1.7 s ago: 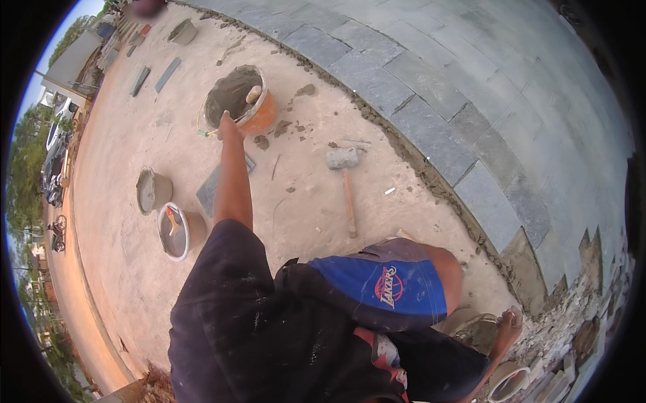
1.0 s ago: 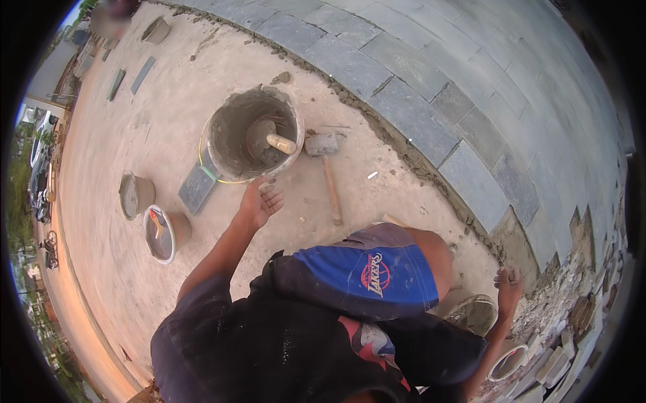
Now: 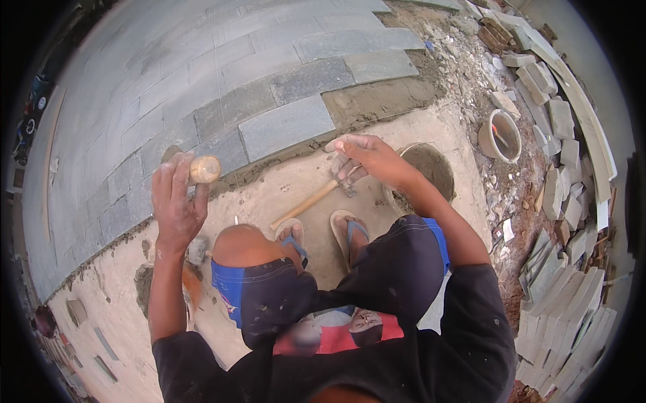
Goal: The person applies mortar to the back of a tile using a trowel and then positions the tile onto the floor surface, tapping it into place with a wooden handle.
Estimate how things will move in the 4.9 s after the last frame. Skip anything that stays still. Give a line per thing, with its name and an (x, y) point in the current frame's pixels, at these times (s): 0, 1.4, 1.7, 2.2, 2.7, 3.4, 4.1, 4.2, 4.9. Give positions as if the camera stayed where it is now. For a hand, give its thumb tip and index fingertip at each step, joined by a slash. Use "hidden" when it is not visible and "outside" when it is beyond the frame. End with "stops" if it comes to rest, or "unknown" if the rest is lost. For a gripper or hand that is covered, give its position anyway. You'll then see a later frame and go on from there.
wooden-handled trowel: (192, 164) (424, 199) (426, 201) (434, 226) (417, 231) (456, 213) (412, 226) (413, 223) (422, 213)
beige mortar bucket: (420, 178) (424, 187) (427, 189) (429, 195) (428, 189) (428, 181) (431, 193) stops
left hand: (198, 179)/(191, 154) (407, 179)/(407, 161) (410, 179)/(412, 163) (412, 186)/(415, 168) (414, 178)/(413, 165) (413, 172)/(412, 162) (417, 188)/(418, 175) stops
right hand: (338, 144)/(330, 153) (439, 212)/(439, 209) (435, 224)/(438, 220) (433, 228)/(430, 231) (424, 233)/(419, 235) (457, 234)/(458, 232) (415, 231)/(413, 229) (416, 229)/(414, 227) (426, 234)/(431, 225)

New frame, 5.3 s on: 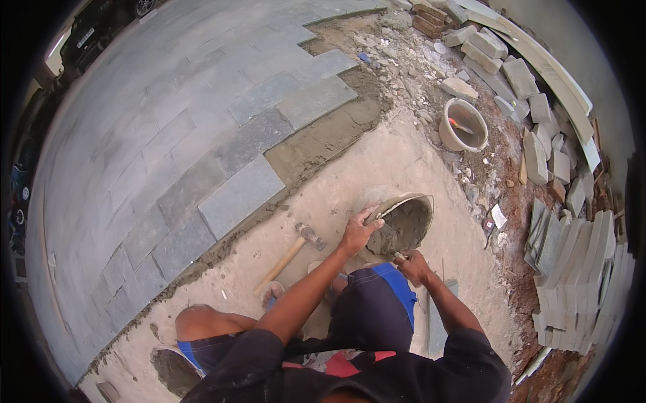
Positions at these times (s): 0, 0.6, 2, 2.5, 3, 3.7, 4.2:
wooden-handled trowel: (392, 251) (414, 238) (387, 182) (344, 129) (357, 134) (323, 167) (309, 174)
beige mortar bucket: (398, 225) (396, 229) (397, 214) (403, 213) stops
left hand: (382, 223)/(383, 208) (383, 223)/(383, 206) (375, 212)/(373, 207) (369, 218)/(366, 222) (354, 214)/(352, 217) (353, 214)/(350, 216) (350, 217)/(345, 219)
right hand: (395, 259)/(394, 261) (410, 257)/(417, 246) (404, 204)/(402, 203) (357, 153)/(362, 139) (367, 143)/(374, 135) (324, 171)/(331, 178) (317, 186)/(326, 180)

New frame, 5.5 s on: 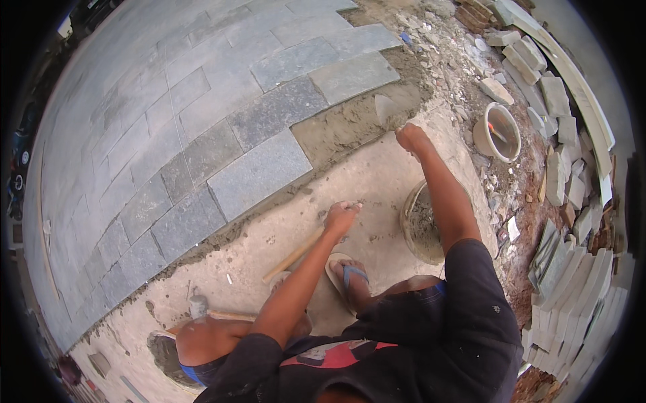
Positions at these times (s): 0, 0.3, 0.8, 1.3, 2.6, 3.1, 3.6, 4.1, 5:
wooden-handled trowel: (392, 118) (373, 132) (338, 146) (361, 131) (365, 172) (426, 203) (445, 239) (446, 228) (472, 215)
beige mortar bucket: (434, 222) (434, 222) (434, 222) (434, 222) (434, 222) (434, 222) (434, 222) (434, 222) (452, 215)
left hand: (359, 206)/(352, 209) (356, 206)/(349, 208) (361, 206)/(358, 212) (361, 210)/(356, 216) (356, 212)/(351, 215) (359, 193)/(353, 193) (343, 141)/(339, 142) (343, 132)/(344, 131) (268, 209)/(265, 209)
right hand: (397, 131)/(404, 136) (371, 132)/(372, 141) (338, 151)/(346, 160) (370, 143)/(378, 144) (369, 179)/(370, 187) (431, 228)/(431, 233) (447, 264)/(450, 261) (451, 252)/(459, 246) (478, 237)/(483, 234)

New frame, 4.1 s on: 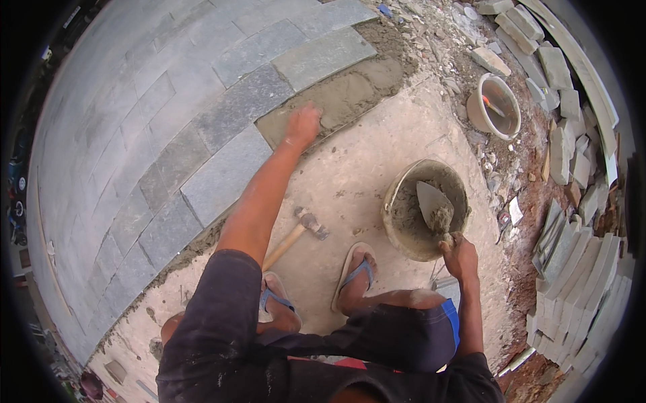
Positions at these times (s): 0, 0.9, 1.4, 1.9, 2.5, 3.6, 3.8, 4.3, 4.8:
wooden-handled trowel: (438, 217) (469, 199) (494, 214) (496, 147) (489, 223) (431, 184) (388, 167) (363, 132) (342, 124)
beige mortar bucket: (425, 210) (445, 200) (469, 205) (474, 200) stops
left hand: (315, 118)/(317, 116) (238, 213)/(236, 212) (251, 247)/(247, 247) (248, 271)/(245, 272) (301, 216)/(295, 212) (260, 352)/(263, 351) (284, 360)/(289, 359) (312, 361)/(311, 355) (325, 344)/(321, 343)
right hand: (443, 244)/(453, 236) (476, 224)/(481, 220) (497, 239)/(502, 239) (503, 184)/(508, 184) (498, 229)/(500, 233) (469, 173)/(462, 170) (403, 146)/(408, 149) (388, 129)/(375, 116) (362, 124)/(347, 110)

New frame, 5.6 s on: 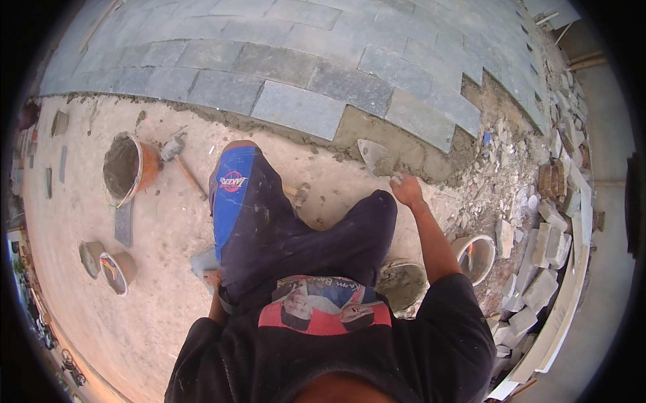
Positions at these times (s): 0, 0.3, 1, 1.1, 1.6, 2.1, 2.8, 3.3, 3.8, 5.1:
orange bucket with yellow handle: (130, 167) (130, 167) (130, 167) (130, 167) (132, 165) (137, 172) (164, 170) (163, 176) (154, 180) (142, 215)
wooden-handled trowel: (383, 164) (387, 163) (413, 159) (405, 158) (409, 162) (328, 127) (172, 170) (184, 176) (173, 190) (199, 168)
left hand: (217, 265)/(198, 271) (222, 266)/(199, 270) (223, 247)/(199, 260) (199, 228)/(182, 243) (132, 188)/(135, 191) (133, 199)/(128, 196) (148, 195)/(144, 198) (147, 196)/(144, 201) (137, 208)/(133, 211) (243, 276)/(205, 279)
right hand: (390, 182)/(397, 173) (397, 183)/(401, 175) (412, 174)/(415, 178) (408, 172)/(410, 176) (408, 171)/(407, 180) (334, 141)/(336, 137) (195, 171)/(191, 168) (205, 175)/(199, 171) (186, 192)/(186, 186) (219, 177)/(217, 167)

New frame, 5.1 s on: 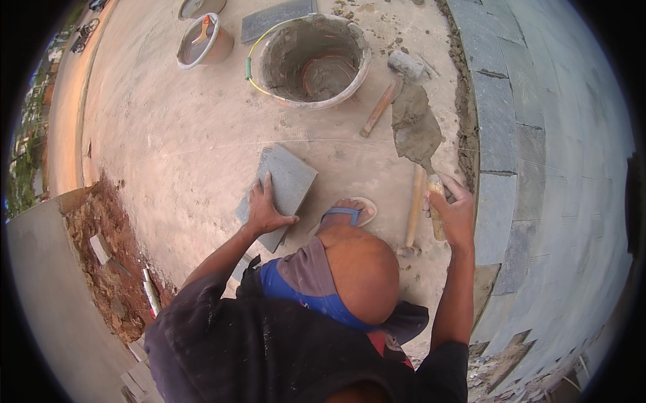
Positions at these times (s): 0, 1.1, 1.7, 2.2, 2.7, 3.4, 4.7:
wooden-handled trowel: (424, 151) (456, 168) (461, 155) (417, 207) (407, 210) (463, 131) (463, 142)
gray rectangular stone tile: (280, 191) (403, 135) (401, 132) (405, 108) (405, 108) (413, 122) (397, 116)
left hand: (295, 221)/(267, 173) (367, 93)/(421, 102) (373, 95)/(421, 100) (376, 77)/(422, 81) (375, 76)/(421, 80) (384, 93)/(426, 103) (360, 96)/(407, 105)
right hand: (427, 194)/(432, 175) (454, 217)/(467, 197) (479, 177)/(476, 176) (433, 226)/(427, 225) (429, 230)/(427, 226) (475, 155)/(482, 144) (472, 171)/(478, 163)

